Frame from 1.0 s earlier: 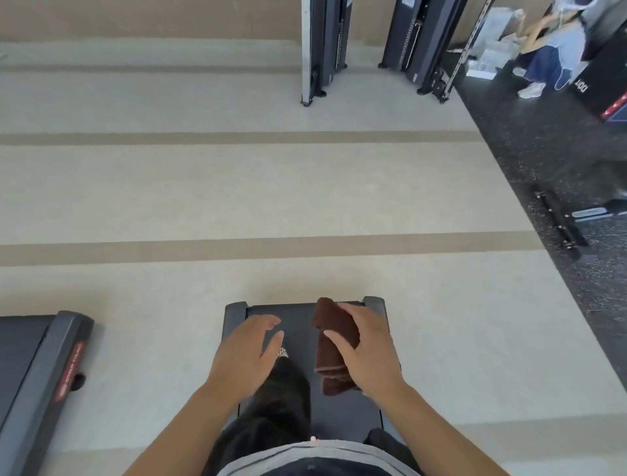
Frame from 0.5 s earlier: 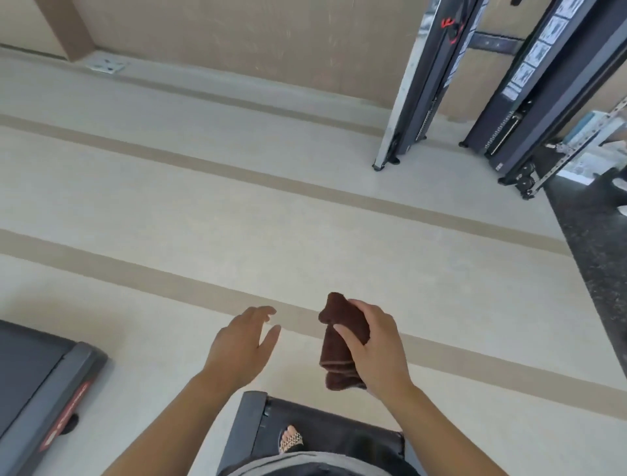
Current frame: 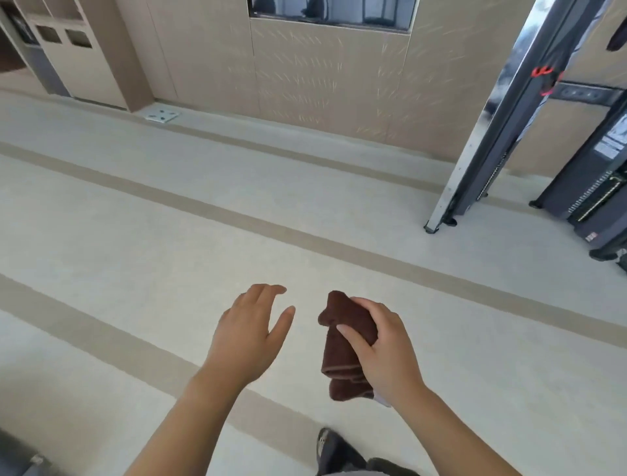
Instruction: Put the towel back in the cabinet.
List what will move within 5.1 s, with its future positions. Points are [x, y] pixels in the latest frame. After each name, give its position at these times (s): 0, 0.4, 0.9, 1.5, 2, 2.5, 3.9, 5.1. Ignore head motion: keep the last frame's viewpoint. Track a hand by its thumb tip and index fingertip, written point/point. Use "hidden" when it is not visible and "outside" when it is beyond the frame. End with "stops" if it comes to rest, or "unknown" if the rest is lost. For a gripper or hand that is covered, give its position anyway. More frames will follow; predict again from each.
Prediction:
dark brown folded towel: [346, 345] [283, 191] [293, 126] [231, 83] [199, 61] [148, 46] [56, 18] [59, 2]
left hand: [289, 307]/[285, 288] [248, 190]/[242, 189] [274, 116]/[273, 116] [217, 76]/[214, 78] [185, 56]/[184, 58] [136, 41]/[134, 42] [46, 16]/[45, 17] outside
right hand: [342, 325]/[350, 300] [277, 181]/[280, 174] [292, 120]/[295, 115] [226, 80]/[225, 76] [196, 58]/[197, 55] [144, 43]/[143, 41] [52, 15]/[52, 14] outside

